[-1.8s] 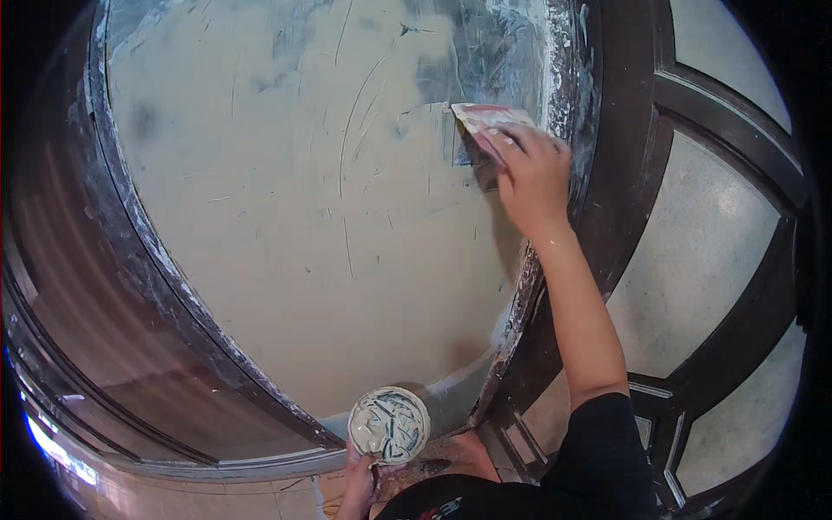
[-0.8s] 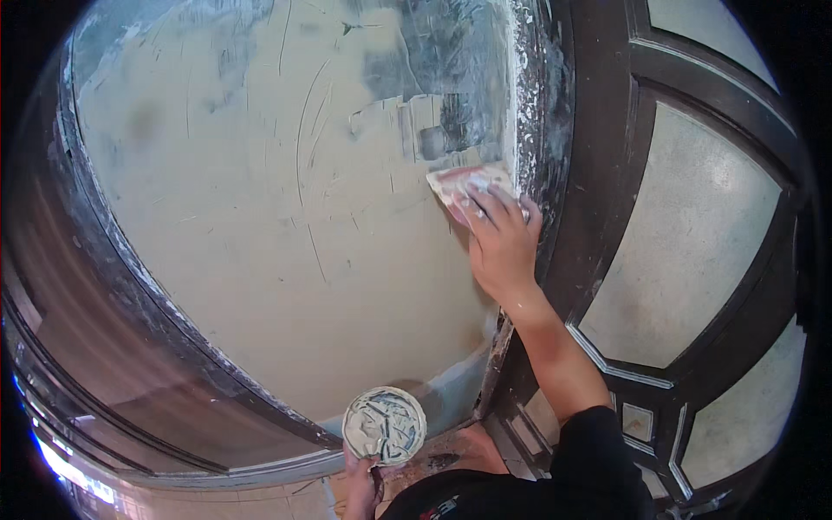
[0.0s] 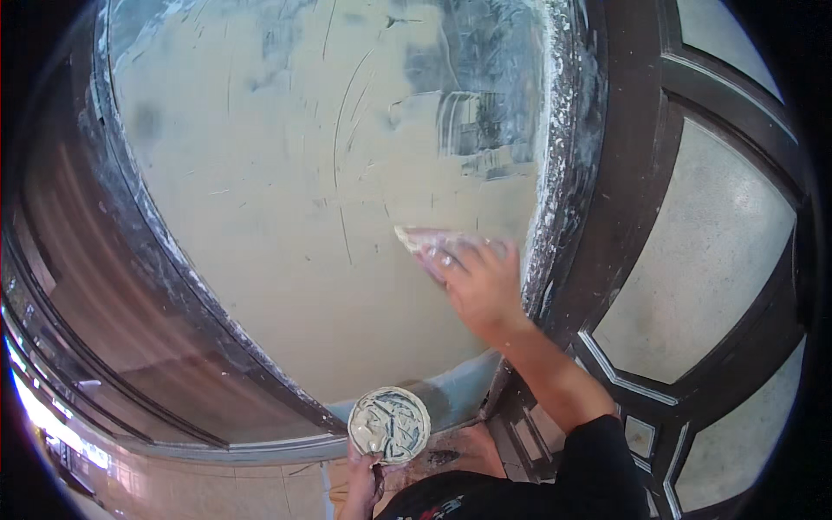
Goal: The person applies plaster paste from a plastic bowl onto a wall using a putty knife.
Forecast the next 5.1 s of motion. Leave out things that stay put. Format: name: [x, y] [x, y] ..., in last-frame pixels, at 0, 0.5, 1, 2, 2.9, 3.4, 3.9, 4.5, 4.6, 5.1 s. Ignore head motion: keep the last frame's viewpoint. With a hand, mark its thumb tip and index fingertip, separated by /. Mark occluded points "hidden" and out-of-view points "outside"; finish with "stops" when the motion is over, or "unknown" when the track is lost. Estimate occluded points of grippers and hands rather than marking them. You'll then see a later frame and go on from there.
round plastic bowl of plaster: [389, 425] [387, 435] [373, 440] [351, 425] [409, 394] [415, 387] [435, 408] [373, 433] [367, 432] [354, 419]
pink plastic putty knife: [438, 248] [375, 315] [366, 299] [412, 356] [457, 374] [494, 356] [479, 354] [461, 336] [460, 340] [429, 365]
left hand: [377, 457]/[360, 425] [376, 463]/[361, 433] [363, 470]/[349, 440] [339, 454]/[334, 428] [397, 419]/[387, 394] [395, 410]/[390, 391] [419, 443]/[401, 410] [356, 460]/[352, 434] [351, 458]/[348, 433] [338, 450]/[327, 417]
right hand: [453, 271]/[434, 248] [392, 332]/[370, 317] [377, 325]/[362, 313] [427, 357]/[426, 341] [468, 387]/[460, 374] [508, 352]/[503, 337] [486, 348]/[480, 337] [487, 351]/[469, 336] [475, 356]/[461, 342] [446, 376]/[439, 385]

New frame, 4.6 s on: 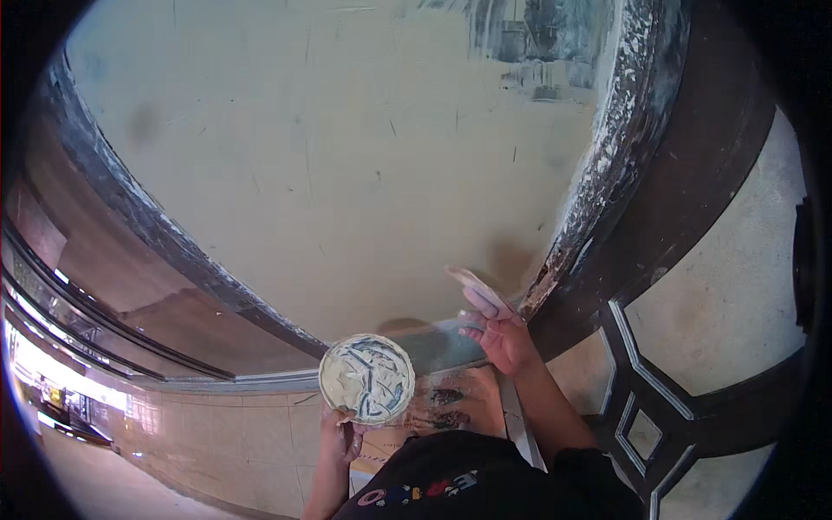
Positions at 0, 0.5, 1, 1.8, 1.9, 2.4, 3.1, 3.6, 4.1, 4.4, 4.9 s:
round plastic bowl of plaster: [367, 380] [353, 365] [348, 348] [338, 365] [342, 369] [384, 383] [403, 369] [395, 365] [384, 361] [384, 366] [378, 359]
pink plastic putty knife: [478, 289] [441, 312] [420, 350] [368, 368] [368, 369] [410, 367] [427, 352] [448, 329] [477, 319] [510, 290] [568, 90]
left hand: [347, 409]/[346, 379] [333, 399]/[325, 360] [331, 391]/[320, 347] [323, 395]/[323, 351] [325, 397]/[328, 354] [353, 407]/[362, 366] [372, 397]/[373, 354] [359, 392]/[365, 355] [348, 392]/[355, 350] [350, 389]/[358, 354] [346, 392]/[347, 354]
right hand: [494, 311]/[479, 290] [458, 328]/[449, 337] [433, 356]/[440, 326] [376, 376]/[381, 354] [378, 376]/[381, 355] [423, 376]/[421, 360] [461, 365]/[451, 353] [472, 347]/[465, 330] [491, 329]/[495, 317] [524, 303]/[529, 293] [583, 147]/[569, 103]

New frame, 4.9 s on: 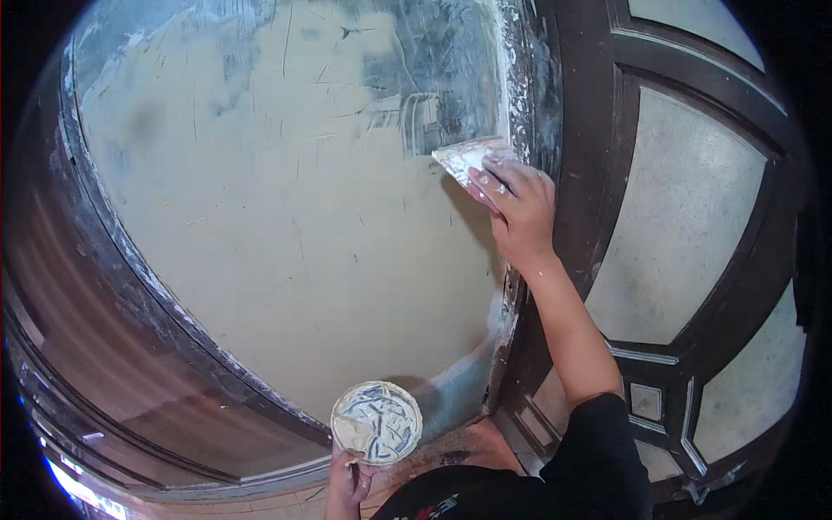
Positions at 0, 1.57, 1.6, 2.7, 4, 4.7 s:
round plastic bowl of plaster: [377, 422] [377, 424] [377, 424] [376, 430] [354, 455] [339, 435]
pink plastic putty knife: [472, 164] [428, 174] [427, 167] [411, 302] [352, 340] [389, 386]
left hand: [355, 455]/[348, 424] [357, 451]/[351, 421] [358, 452]/[352, 422] [353, 456]/[351, 429] [335, 481]/[334, 455] [325, 465]/[316, 434]
right hand: [494, 201]/[473, 174] [439, 192]/[415, 167] [436, 193]/[412, 167] [409, 326]/[396, 309] [356, 367]/[342, 355] [405, 390]/[403, 372]

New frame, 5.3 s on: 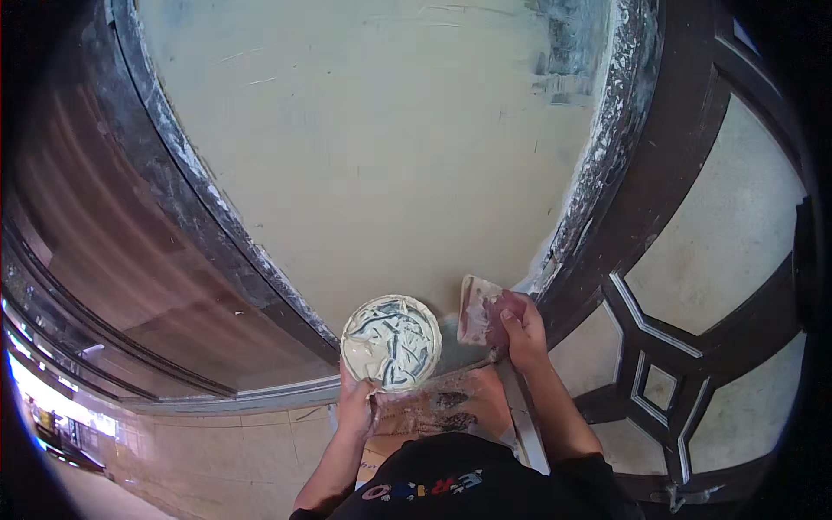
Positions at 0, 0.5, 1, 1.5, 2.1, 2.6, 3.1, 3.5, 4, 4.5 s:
round plastic bowl of plaster: [391, 343] [416, 333] [446, 334] [467, 334] [469, 359] [465, 369] [449, 368] [443, 363] [438, 367] [455, 362]
pink plastic putty knife: [487, 312] [484, 329] [498, 313] [509, 311] [490, 329] [499, 325] [558, 201] [596, 50] [570, 64] [578, 109]
left hand: [376, 386]/[358, 346] [412, 383]/[385, 346] [442, 382]/[423, 344] [450, 375]/[444, 334] [450, 378]/[448, 343] [439, 385]/[439, 355] [421, 382]/[422, 352] [417, 383]/[417, 352] [409, 380]/[410, 354] [428, 377]/[430, 348]
right hand: [497, 317]/[493, 302] [500, 322]/[490, 307] [513, 307]/[505, 291] [520, 308]/[515, 290] [502, 328]/[493, 316] [507, 324]/[498, 315] [574, 216]/[572, 197] [613, 97]/[599, 65] [562, 102]/[557, 82] [582, 145]/[573, 123]

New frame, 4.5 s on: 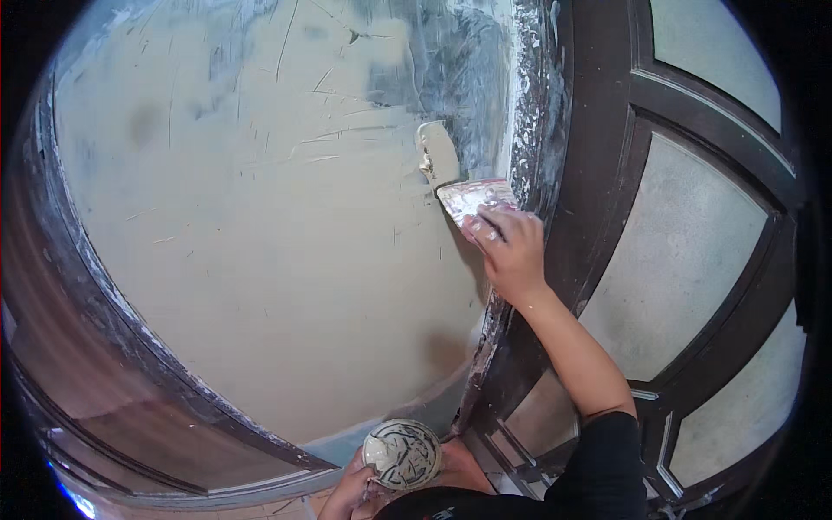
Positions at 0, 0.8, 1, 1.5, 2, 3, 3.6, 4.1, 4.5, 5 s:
round plastic bowl of plaster: [402, 454] [394, 460] [395, 462] [402, 458] [397, 464] [396, 465] [394, 471] [387, 477] [390, 476] [399, 476]
pink plastic putty knife: [476, 203] [467, 152] [451, 148] [474, 151] [456, 143] [459, 202] [465, 239] [452, 263] [446, 242] [467, 176]
left hand: [378, 471]/[376, 444] [371, 476]/[367, 451] [373, 476]/[368, 452] [377, 476]/[374, 450] [373, 482]/[367, 454] [373, 482]/[367, 455] [370, 489]/[365, 462] [366, 498]/[359, 470] [369, 497]/[363, 469] [376, 493]/[372, 468]
right hand: [485, 239]/[471, 220] [490, 194]/[470, 160] [461, 194]/[441, 161] [485, 193]/[466, 161] [465, 189]/[446, 158] [471, 235]/[449, 208] [467, 261]/[452, 239] [456, 287]/[435, 263] [450, 279]/[429, 257] [476, 224]/[458, 189]

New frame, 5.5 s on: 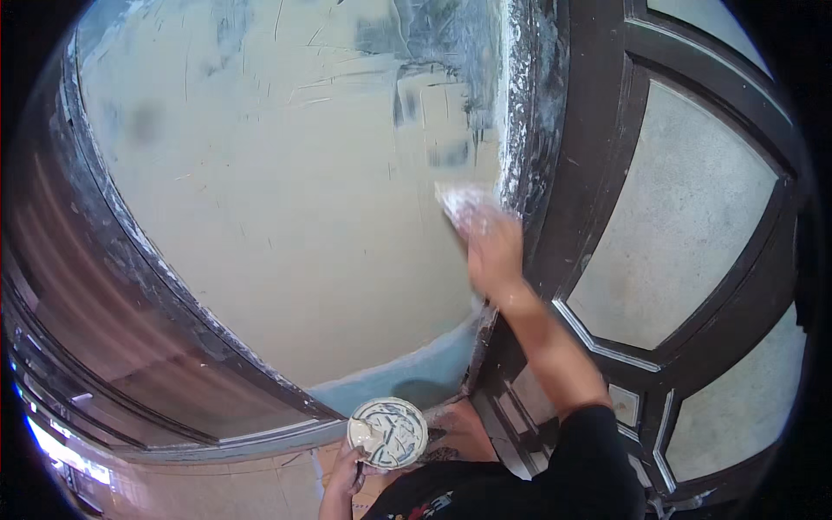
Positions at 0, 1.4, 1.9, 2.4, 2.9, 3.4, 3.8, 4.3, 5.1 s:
round plastic bowl of plaster: [387, 434] [385, 433] [381, 392] [388, 377] [394, 386] [371, 378] [361, 374] [373, 373] [378, 389]
pink plastic putty knife: [467, 207] [438, 352] [448, 339] [443, 343] [440, 357] [460, 359] [430, 371] [423, 361] [523, 182]
left hand: [363, 449]/[359, 425] [362, 452]/[361, 429] [365, 425]/[352, 392] [377, 414]/[356, 381] [380, 414]/[366, 387] [369, 420]/[340, 388] [366, 421]/[335, 389] [368, 414]/[348, 383] [356, 412]/[355, 389]
right hand: [465, 231]/[451, 207] [437, 363]/[428, 350] [463, 341]/[458, 322] [456, 353]/[446, 335] [456, 377]/[440, 360] [475, 345]/[465, 335] [443, 359]/[432, 347] [432, 352]/[424, 338] [529, 193]/[531, 174]

